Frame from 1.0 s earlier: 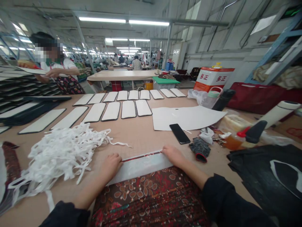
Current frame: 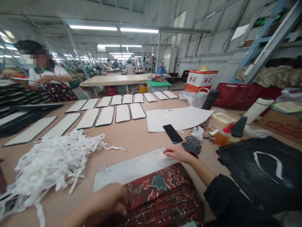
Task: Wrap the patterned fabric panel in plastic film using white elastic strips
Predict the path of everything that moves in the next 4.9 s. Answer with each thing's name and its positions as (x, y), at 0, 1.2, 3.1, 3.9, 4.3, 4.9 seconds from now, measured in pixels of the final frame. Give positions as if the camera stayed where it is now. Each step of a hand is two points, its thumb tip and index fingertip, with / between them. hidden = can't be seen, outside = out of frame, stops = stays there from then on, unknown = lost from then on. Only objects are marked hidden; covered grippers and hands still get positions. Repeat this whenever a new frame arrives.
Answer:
red floral fabric panel with white backing: (153, 186) (140, 189) stops
red patterned fabric panel with white backing: (134, 168) (140, 170) stops
white elastic strip: hidden hidden (111, 150) (136, 140) (168, 142) (130, 154)
left hand: (123, 212)/(126, 213) (143, 166)/(144, 164) (104, 166)/(108, 163) (78, 157)/(88, 147) (75, 160)/(83, 149) (132, 159)/(131, 150)
right hand: (165, 155)/(164, 156) (151, 165)/(149, 163) unknown

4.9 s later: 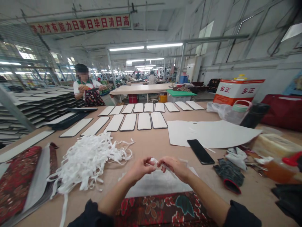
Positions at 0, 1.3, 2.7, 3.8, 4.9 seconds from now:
white elastic strip: (157, 164) (150, 174) (154, 171) (161, 169) (164, 168)
left hand: (157, 170)/(155, 160) (124, 180)/(124, 183) (133, 181)/(144, 175) (161, 177)/(166, 171) (143, 174)/(145, 177)
right hand: (164, 158)/(159, 166) (172, 170)/(172, 173) (174, 169)/(172, 170) (192, 167)/(189, 164) (195, 169)/(192, 169)

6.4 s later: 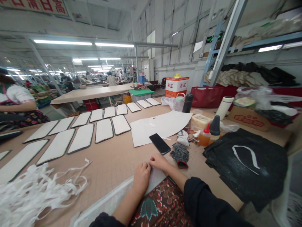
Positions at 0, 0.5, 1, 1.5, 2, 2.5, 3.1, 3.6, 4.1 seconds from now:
red patterned fabric panel with white backing: (127, 189) (126, 191) (126, 191) (122, 195) (135, 192) (118, 209) (106, 221) (111, 217) (104, 224)
white elastic strip: (120, 187) (120, 187) (119, 188) (117, 190) (112, 196) (118, 191) (106, 203) hidden hidden
left hand: (149, 170)/(150, 169) (149, 172)/(151, 167) (149, 171)/(151, 168) (145, 171)/(146, 172) (134, 184)/(136, 184) (115, 201)/(120, 200) (88, 226)/(94, 222) outside outside
right hand: (151, 162)/(152, 165) (151, 162)/(151, 163) (152, 160)/(150, 160) (152, 167)/(147, 167) (151, 175)/(148, 175) (131, 192)/(127, 192) (117, 207)/(115, 207) (83, 225)/outside outside

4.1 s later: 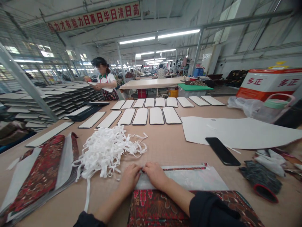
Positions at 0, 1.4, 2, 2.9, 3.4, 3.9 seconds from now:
left hand: (139, 173)/(143, 169) (139, 171)/(138, 167) (139, 175)/(142, 170) (139, 174)/(142, 171) (139, 173)/(144, 169) (152, 170)/(152, 171)
right hand: (145, 172)/(144, 173) (145, 168)/(141, 166) (141, 166)/(139, 168) (143, 169)/(142, 172) (161, 170)/(159, 171) (213, 174)/(210, 175)

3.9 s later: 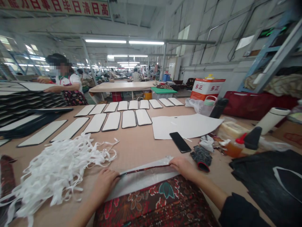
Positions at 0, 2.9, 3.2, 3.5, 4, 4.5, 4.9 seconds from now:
red patterned fabric panel with white backing: (144, 177) (149, 199) (147, 201) (144, 197) stops
white elastic strip: hidden hidden hidden (110, 156) (150, 132) (135, 158) (135, 162)
left hand: (119, 178)/(120, 178) outside/(128, 213) (114, 216)/(120, 215) (101, 163)/(103, 153) (100, 159)/(106, 149) (133, 151)/(135, 155) (121, 157)/(120, 162)

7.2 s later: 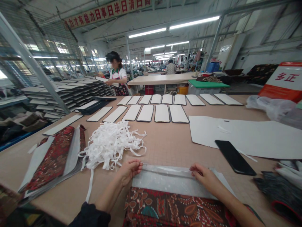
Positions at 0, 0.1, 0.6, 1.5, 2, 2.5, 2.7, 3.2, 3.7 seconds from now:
white elastic strip: (166, 168) (166, 168) (167, 169) (170, 168) (174, 167) (173, 166) (174, 165) (173, 164) (175, 167)
left hand: (141, 164)/(140, 162) (141, 162)/(140, 164) (140, 168)/(141, 168) (143, 171)/(149, 167) (157, 170)/(159, 171) (179, 175)/(181, 173) (178, 173)/(183, 170) (180, 173)/(186, 169) (160, 173)/(165, 170)
right hand: (193, 173)/(191, 173) (194, 173)/(191, 173) (194, 170)/(193, 172) (193, 169)/(192, 171) (194, 169)/(192, 170) (215, 170)/(211, 169) (219, 170)/(214, 167) (220, 170)/(215, 167) (211, 178)/(204, 177)

